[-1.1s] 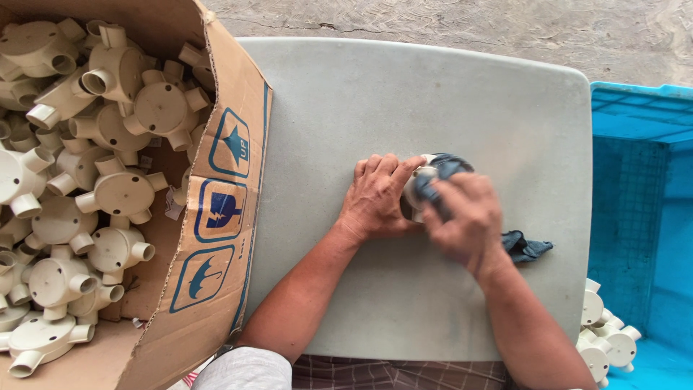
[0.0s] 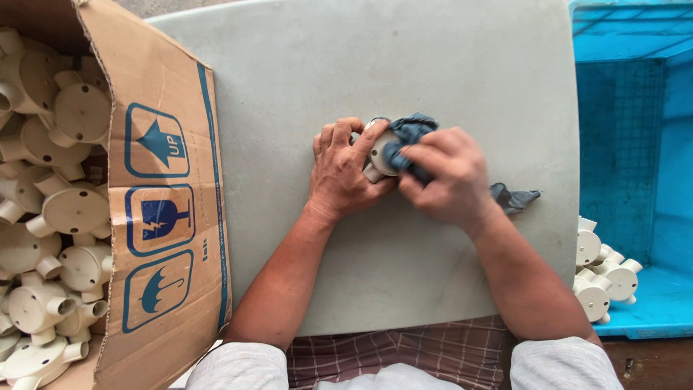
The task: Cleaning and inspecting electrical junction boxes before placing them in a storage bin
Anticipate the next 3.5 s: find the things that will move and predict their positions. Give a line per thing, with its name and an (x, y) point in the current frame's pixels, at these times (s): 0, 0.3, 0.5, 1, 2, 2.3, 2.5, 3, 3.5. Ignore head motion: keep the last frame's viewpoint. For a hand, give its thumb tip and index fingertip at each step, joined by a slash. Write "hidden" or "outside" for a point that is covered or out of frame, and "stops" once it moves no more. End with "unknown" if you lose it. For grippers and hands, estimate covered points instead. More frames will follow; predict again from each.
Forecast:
white four-way junction box: (387, 152) (401, 146) (398, 142) (396, 147) stops
blue cleaning cloth: (413, 141) (442, 135) (483, 132) (422, 151) (414, 163) (406, 169) (420, 160) stops
right hand: (397, 170)/(403, 151) (437, 139)/(450, 128) (476, 120)/(494, 114) (412, 150)/(420, 138) (399, 162)/(410, 152) (391, 174)/(402, 163) (412, 153)/(420, 145) stops

